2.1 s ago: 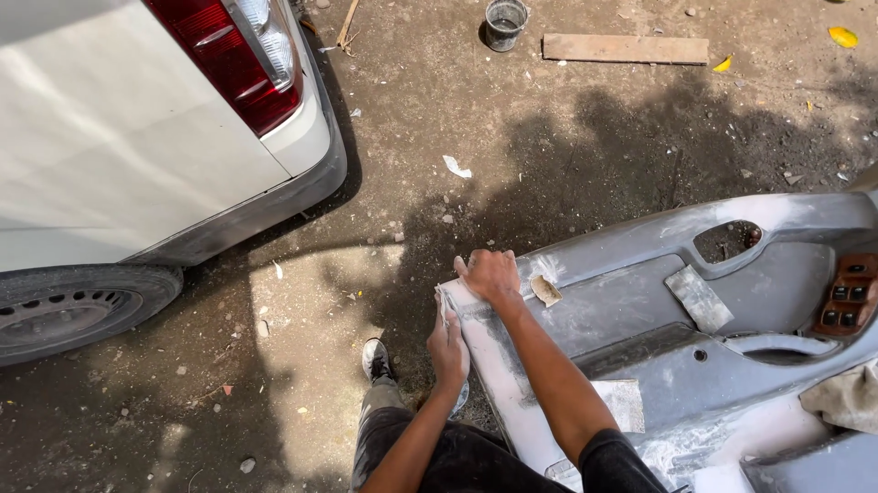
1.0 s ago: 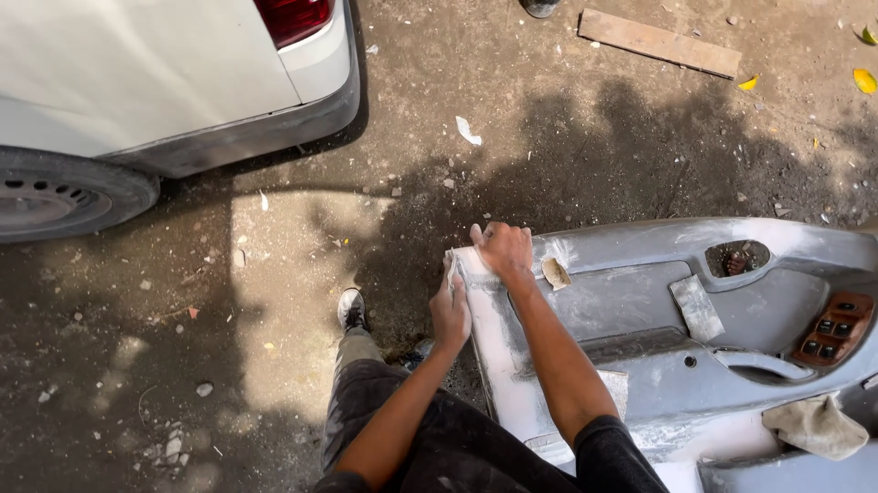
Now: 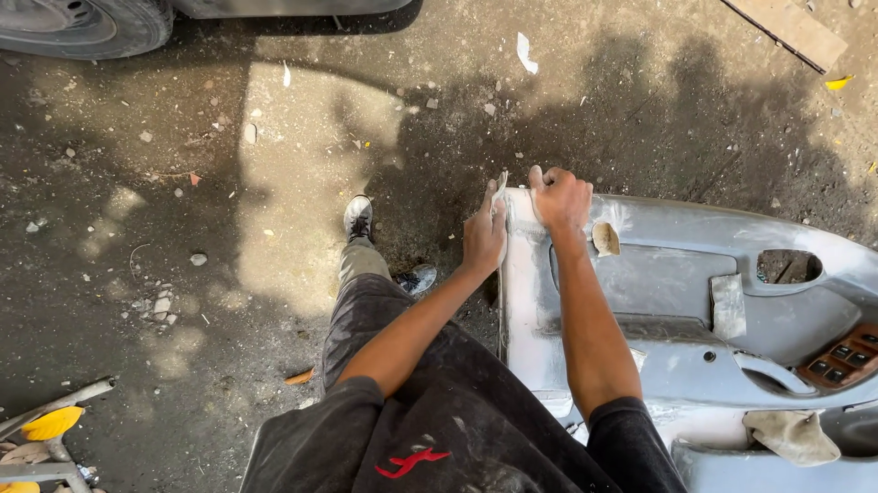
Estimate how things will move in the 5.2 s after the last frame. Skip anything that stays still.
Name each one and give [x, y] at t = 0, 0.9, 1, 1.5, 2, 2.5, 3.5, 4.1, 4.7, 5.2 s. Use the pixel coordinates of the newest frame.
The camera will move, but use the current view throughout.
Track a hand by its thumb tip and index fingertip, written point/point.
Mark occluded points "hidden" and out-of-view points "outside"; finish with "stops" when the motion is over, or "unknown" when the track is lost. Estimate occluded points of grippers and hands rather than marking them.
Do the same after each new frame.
folded white sandpaper: [499, 189] [485, 205] [484, 186] [437, 156] [510, 194] [484, 175] [482, 187] [479, 179] [433, 135] [450, 153]
left hand: [503, 203]/[489, 182] [507, 215]/[499, 187] [508, 205]/[497, 184] [448, 167]/[446, 159] [512, 213]/[502, 189] [474, 179]/[471, 163] [484, 177]/[497, 178] [485, 165]/[499, 178] [456, 115]/[450, 131] [470, 142]/[475, 144]
right hand: [531, 170]/[543, 191] [549, 159]/[551, 184] [545, 162]/[548, 188] [535, 163]/[541, 187] [541, 171]/[551, 188] [547, 168]/[556, 183] [508, 199]/[526, 176] [520, 185]/[525, 188] [520, 202]/[557, 207] [464, 199]/[481, 214]

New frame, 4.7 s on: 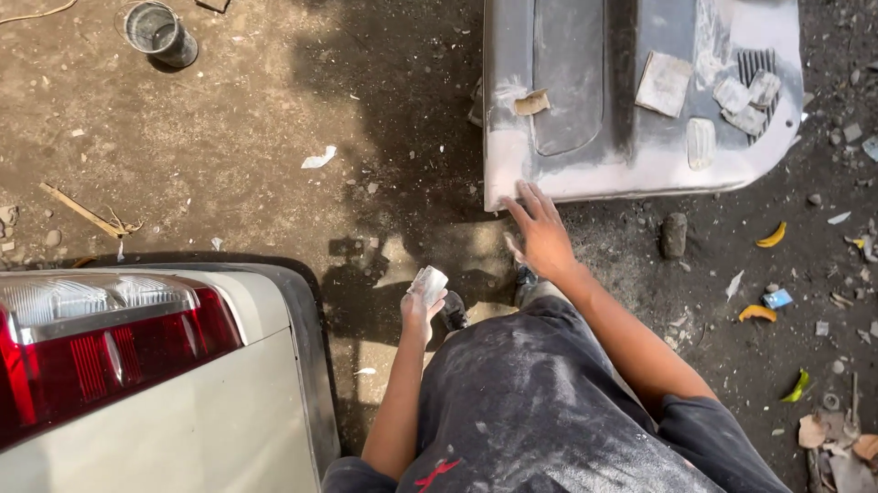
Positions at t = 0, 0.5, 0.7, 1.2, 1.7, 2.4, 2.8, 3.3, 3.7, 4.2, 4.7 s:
folded white sandpaper: [429, 285] [449, 276] [477, 276] [519, 270] [713, 213] [685, 34] outside outside hidden hidden hidden
rectangular dark grey sandpaper sheet: outside outside outside outside outside outside outside outside [588, 83] [729, 187] [689, 237]
square whitish sandpaper sheet: [664, 84] [664, 84] [664, 84] [664, 84] [664, 84] [664, 84] [664, 84] [634, 42] [701, 10] stops
small curled tan sandpaper scrap: [531, 103] [531, 103] [531, 103] [531, 103] [531, 103] [531, 103] [531, 103] [531, 103] [531, 103] [524, 90] [569, 37]
left hand: [418, 281]/[429, 278] [448, 275]/[446, 266] [472, 275]/[475, 264] [492, 222]/[465, 179] [612, 220]/[602, 166] [545, 92]/[536, 87] outside outside [562, 77]/[561, 76] [528, 105]/[520, 76] [486, 104]/[456, 91]
right hand: [507, 234]/[506, 197] [508, 283]/[515, 258] [497, 285]/[509, 257] [537, 260]/[542, 277] [762, 196]/[743, 205] [741, 3]/[721, 17] [726, 43]/[740, 43] [643, 46]/[650, 55] [653, 63]/[657, 38] [739, 192]/[749, 193] [688, 239]/[700, 209]

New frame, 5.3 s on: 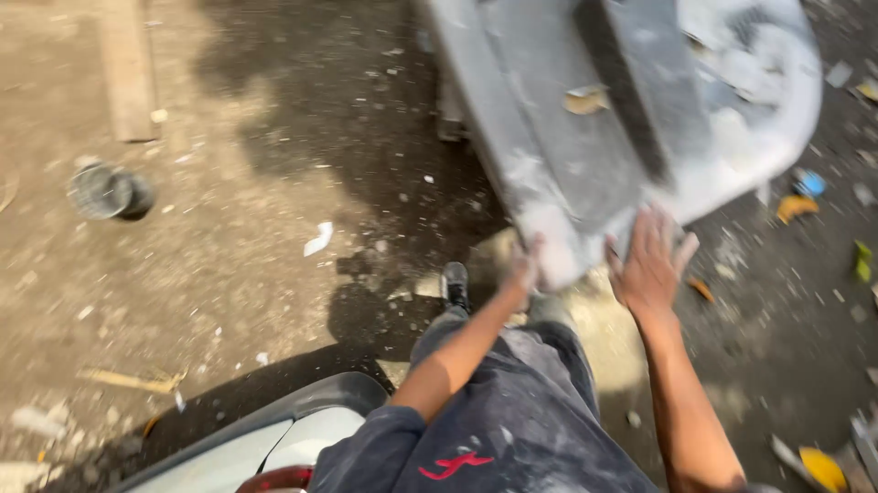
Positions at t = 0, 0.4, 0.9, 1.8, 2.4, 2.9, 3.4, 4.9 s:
rectangular dark grey sandpaper sheet: hidden hidden hidden [624, 221] [624, 222] [627, 220] [600, 223] [617, 215]
left hand: [540, 231]/[523, 238] [556, 245]/[540, 256] [553, 248]/[536, 251] [528, 229]/[519, 231] [516, 223]/[509, 226] [519, 225]/[513, 228] [486, 224]/[467, 222] [491, 212]/[480, 213]
right hand: [605, 237]/[641, 205] [560, 295]/[596, 253] [608, 244]/[652, 215] [606, 224]/[649, 188] [603, 244]/[628, 206] [610, 232]/[626, 201] [585, 244]/[601, 207] [622, 250]/[609, 203]

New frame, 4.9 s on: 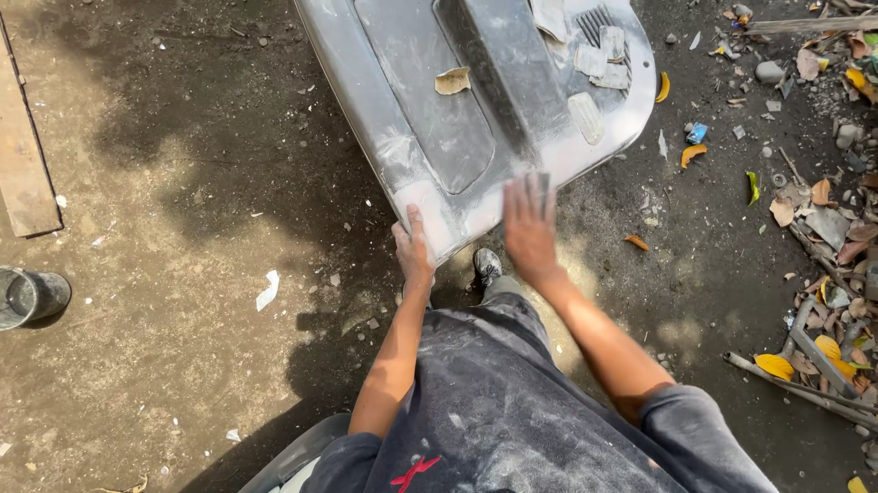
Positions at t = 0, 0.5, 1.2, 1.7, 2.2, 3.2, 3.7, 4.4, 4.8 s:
grey car door panel: [487, 55] [487, 55] [487, 55] [487, 55] [487, 55] outside outside outside outside
rectangular dark grey sandpaper sheet: [528, 194] [528, 189] [546, 191] [507, 223] [670, 132] [647, 47] [635, 2] [629, 2] [659, 32]
left hand: [410, 208]/[405, 216] [411, 210]/[397, 220] [413, 205]/[394, 217] [406, 210]/[412, 221] [406, 207]/[408, 218] [346, 90]/[334, 129] [368, 56]/[363, 97] [370, 81]/[364, 123] [386, 199]/[371, 217]
right hand: [532, 218]/[511, 178] [525, 205]/[509, 167] [543, 202]/[544, 165] [546, 213]/[555, 180] [679, 129]/[678, 124] [605, 11]/[619, 26] outside/[617, 10] outside/[615, 14] [667, 27]/[662, 21]

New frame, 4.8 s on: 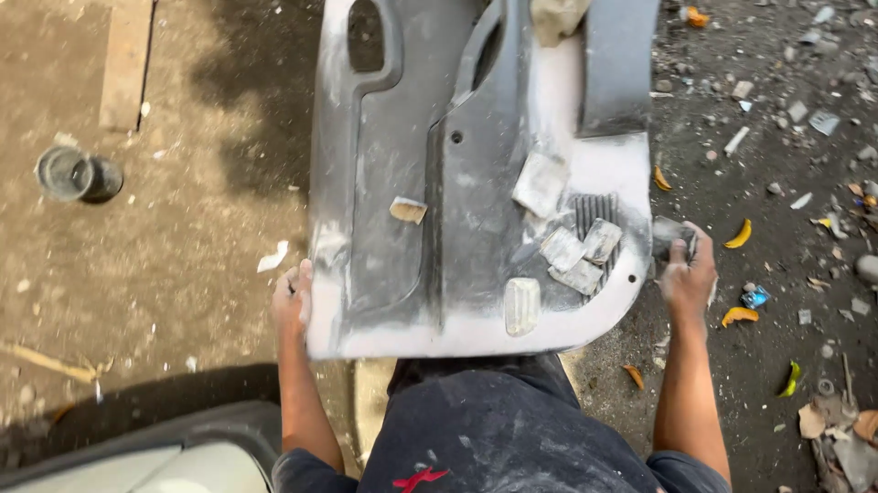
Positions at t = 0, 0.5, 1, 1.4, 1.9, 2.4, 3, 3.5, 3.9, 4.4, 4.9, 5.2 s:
grey car door panel: [464, 140] [403, 189] stops
rectangular dark grey sandpaper sheet: [671, 240] [439, 355] [350, 384] [333, 321] [313, 385] [358, 372] [313, 363] [345, 354] [350, 357] [396, 358] [351, 338] [336, 341]
left hand: [307, 265]/[299, 267] [299, 350]/[329, 330] [310, 350]/[349, 322] [292, 369]/[327, 337] [315, 381]/[312, 356] [373, 374]/[327, 369] [340, 358]/[315, 364] [358, 350]/[329, 363] [371, 348]/[337, 365] [401, 346]/[364, 375] [375, 323]/[333, 357] [369, 324]/[318, 364]
right hand: [680, 241]/[683, 230] [450, 363]/[418, 340] [339, 396]/[326, 366] [333, 319]/[334, 306] [350, 326]/[344, 307] [350, 288]/[339, 265] [367, 319]/[384, 297] [365, 316]/[372, 298] [361, 303]/[370, 283] [361, 299]/[372, 281] [366, 293]/[374, 277] [360, 327]/[358, 315]

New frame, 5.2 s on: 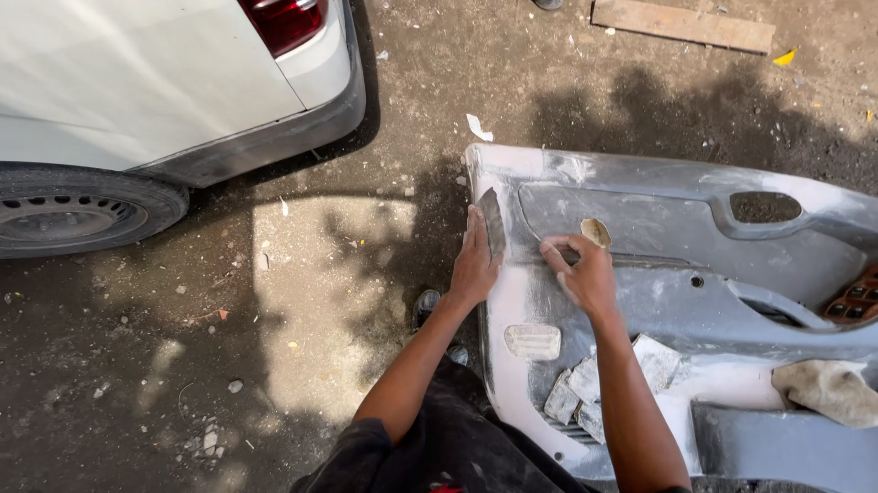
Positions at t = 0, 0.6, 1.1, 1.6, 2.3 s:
rectangular dark grey sandpaper sheet: [491, 223] [481, 229] [484, 221] [478, 226] [464, 246]
left hand: [503, 253]/[473, 207] [496, 251]/[468, 217] [497, 248]/[470, 213] [495, 242]/[462, 207] [478, 272]/[449, 235]
right hand: [543, 249]/[547, 246] outside outside [518, 431]/[500, 418] [557, 242]/[565, 236]

